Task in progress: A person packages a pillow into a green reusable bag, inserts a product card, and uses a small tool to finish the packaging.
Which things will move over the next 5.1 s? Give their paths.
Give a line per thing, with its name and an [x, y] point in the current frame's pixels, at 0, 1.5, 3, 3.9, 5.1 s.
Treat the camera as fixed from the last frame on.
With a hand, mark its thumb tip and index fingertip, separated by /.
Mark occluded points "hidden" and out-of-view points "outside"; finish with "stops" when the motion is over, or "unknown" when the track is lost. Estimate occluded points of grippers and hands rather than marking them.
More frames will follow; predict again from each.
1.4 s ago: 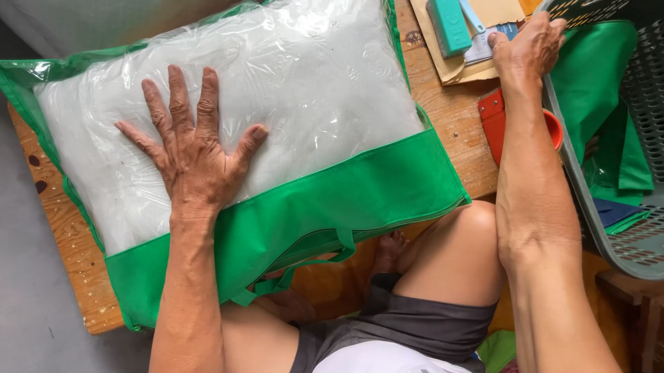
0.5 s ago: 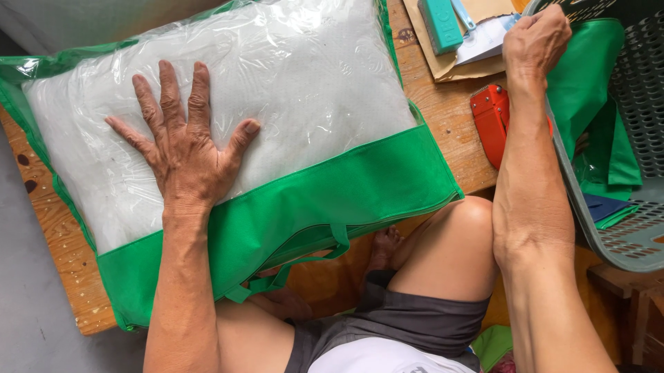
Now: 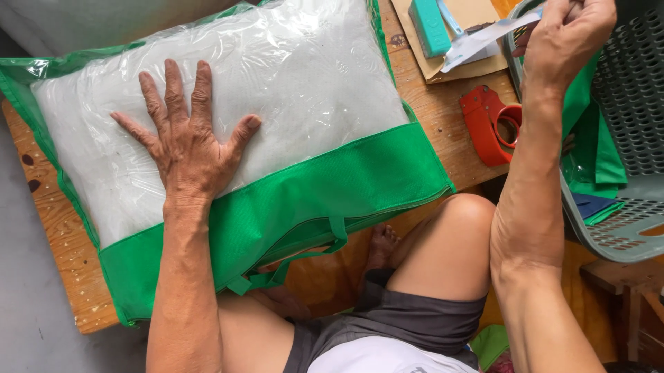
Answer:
white and blue QOZY product card: [488, 37] [252, 117] [218, 145] [244, 115] [242, 145]
teal block brush: [430, 25] outside [249, 122] [323, 27] [278, 72]
left hand: [258, 118]/[204, 63] [198, 147]/[189, 138] [200, 149]/[189, 145] [201, 151]/[194, 143] [195, 140]/[138, 98]
right hand: outside/[572, 30] [348, 9]/outside [275, 150]/[245, 124] [334, 57]/[332, 22] [281, 109]/[278, 61]

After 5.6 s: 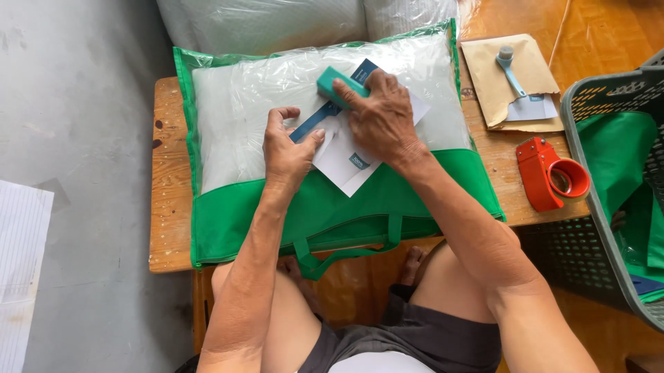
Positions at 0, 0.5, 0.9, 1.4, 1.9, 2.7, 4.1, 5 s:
white and blue QOZY product card: [348, 130] [356, 116] [355, 120] [353, 121] [362, 112] [336, 97] [352, 124] [357, 115]
teal block brush: [344, 90] [344, 113] [428, 74] [401, 96] [317, 125] [441, 67] [369, 77] [391, 110]
left hand: [322, 132]/[298, 114] [320, 127]/[304, 114] [313, 124]/[306, 114] [313, 126]/[303, 113] [258, 102]/[303, 108] [296, 108]/[289, 95] [355, 159]/[332, 121] [354, 155]/[326, 119]
right hand: [354, 108]/[335, 76] [354, 137]/[331, 106] [421, 91]/[430, 57] [399, 117]/[397, 80] [321, 146]/[310, 113] [439, 78]/[461, 44] [374, 99]/[372, 66] [393, 136]/[382, 107]

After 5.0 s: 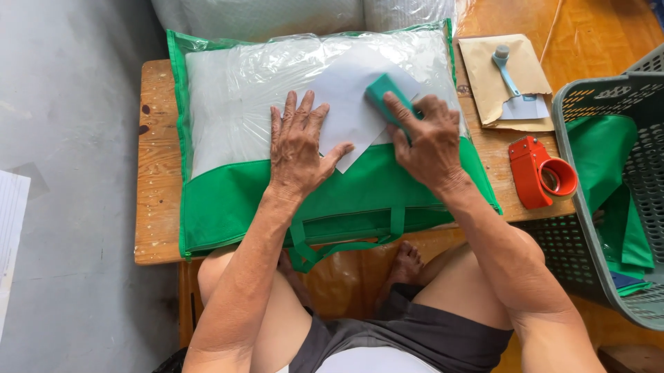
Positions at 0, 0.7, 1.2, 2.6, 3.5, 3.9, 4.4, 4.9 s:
teal block brush: [392, 102] [388, 60] [409, 51] [434, 48] [414, 32] [385, 75] [353, 129] [429, 57]
left hand: [353, 146]/[326, 108] [351, 160]/[332, 116] [355, 154]/[329, 114] [365, 126]/[326, 95] [361, 134]/[331, 105] [366, 138]/[322, 106] [367, 159]/[322, 104] [363, 142]/[333, 117]
right hand: [393, 128]/[384, 97] [387, 74]/[391, 44] [411, 64]/[424, 29] [428, 64]/[451, 28] [408, 52]/[424, 16] [382, 95]/[386, 65] [364, 149]/[358, 129] [429, 72]/[441, 52]

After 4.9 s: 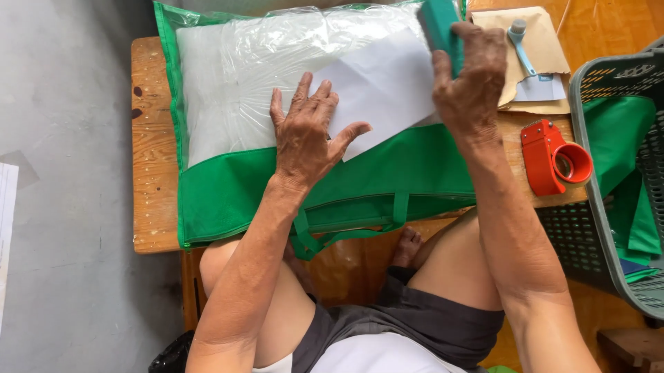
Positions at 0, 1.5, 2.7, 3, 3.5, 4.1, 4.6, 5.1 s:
white and blue QOZY product card: [376, 91] [403, 97] [381, 288] [382, 233] [414, 234] [426, 294] [419, 260] [359, 218]
teal block brush: [442, 33] [498, 72] [503, 86] stops
green and clear bag with pillow: [327, 122] [327, 122] [327, 122] [327, 122] [327, 122] [327, 122] [355, 141] [343, 152]
left hand: [369, 128]/[336, 100] [336, 136]/[372, 110] [357, 275]/[353, 221] [346, 257]/[332, 254] [368, 252]/[352, 245] [419, 237]/[413, 223] [462, 361]/[453, 342] outside/[488, 372]
right hand: [442, 49]/[456, 27] [481, 64]/[498, 52] [418, 265]/[414, 269] [424, 272]/[406, 255] [433, 262]/[423, 256] [454, 310]/[448, 313] [432, 286]/[426, 282] [390, 210]/[394, 208]

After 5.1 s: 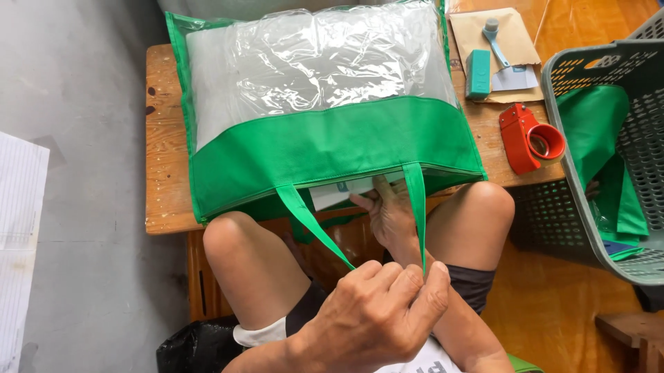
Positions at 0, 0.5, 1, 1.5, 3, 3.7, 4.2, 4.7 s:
white and blue QOZY product card: [348, 189] [334, 77] [335, 74] [325, 65] stops
left hand: [432, 281]/[439, 265] [413, 294]/[417, 287] [404, 297]/[403, 301] [396, 297]/[394, 302] [226, 220]/[221, 213] [188, 211]/[189, 213] stops
right hand: [374, 177]/[378, 175] [355, 146]/[352, 129] [362, 161]/[357, 148] [362, 147]/[351, 134] [318, 122]/[342, 84] [187, 238]/[199, 225] [194, 224]/[200, 221] [195, 230]/[204, 222]

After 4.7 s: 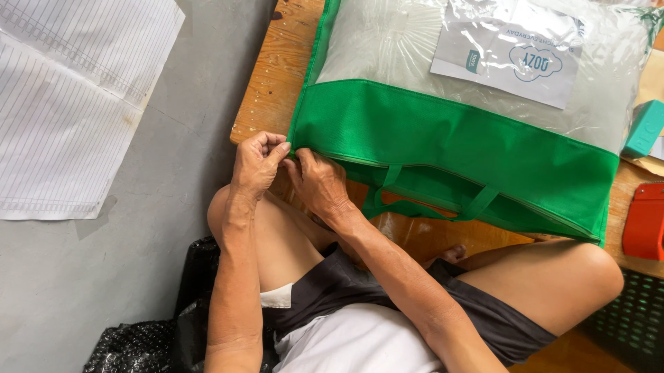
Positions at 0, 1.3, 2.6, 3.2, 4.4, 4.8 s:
green and clear bag with pillow: [467, 94] [463, 98] [469, 98] [466, 94] [480, 88] [470, 90]
left hand: [288, 142]/[287, 139] [267, 134]/[264, 132] [384, 155]/[379, 152] [363, 160]/[360, 156] [490, 185]/[480, 187] [468, 191]/[465, 188]
right hand: [288, 162]/[298, 158] [386, 181]/[389, 188] [391, 174]/[398, 175] [439, 188]/[441, 194] [502, 208]/[500, 210] [494, 203]/[504, 205]

